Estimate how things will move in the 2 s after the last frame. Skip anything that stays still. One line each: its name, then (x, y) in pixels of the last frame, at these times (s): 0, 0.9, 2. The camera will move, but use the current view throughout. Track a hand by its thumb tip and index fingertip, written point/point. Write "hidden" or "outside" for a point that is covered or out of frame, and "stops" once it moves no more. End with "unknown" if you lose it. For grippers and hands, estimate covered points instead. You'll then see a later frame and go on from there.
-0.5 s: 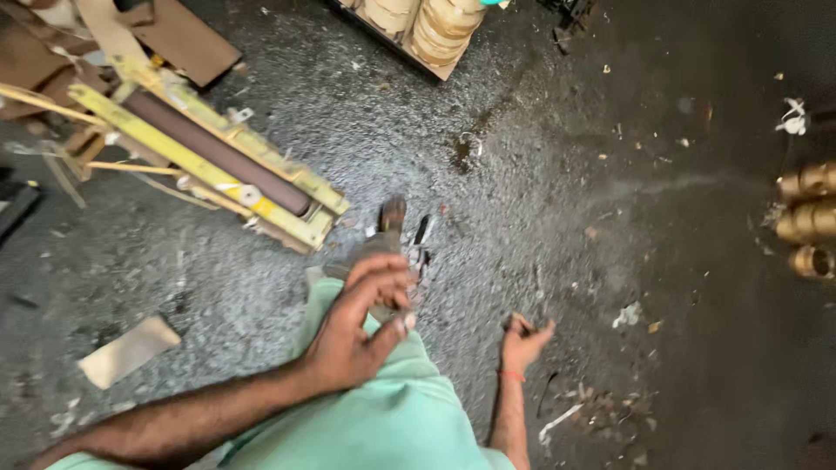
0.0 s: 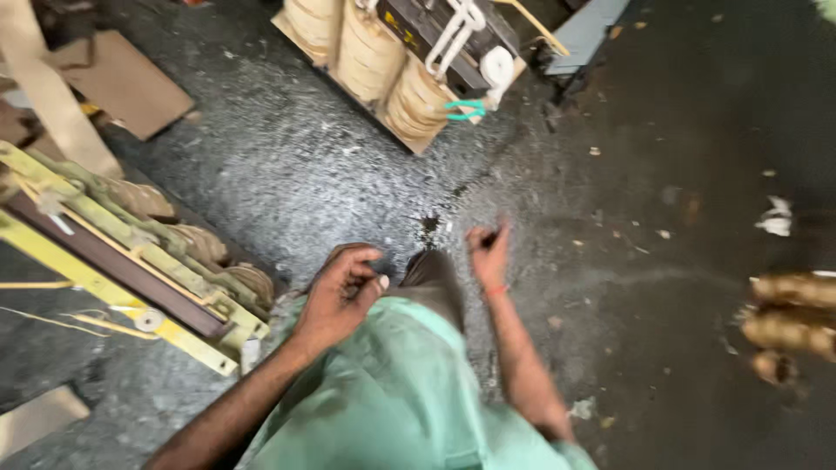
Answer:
white tape roll: (496, 65) (527, 31) (577, 8)
left hand: (377, 282)/(369, 254) (469, 107)/(438, 95) (504, 70)/(490, 41)
right hand: (472, 234)/(500, 214) (475, 70)/(490, 52) (508, 71)/(484, 17)

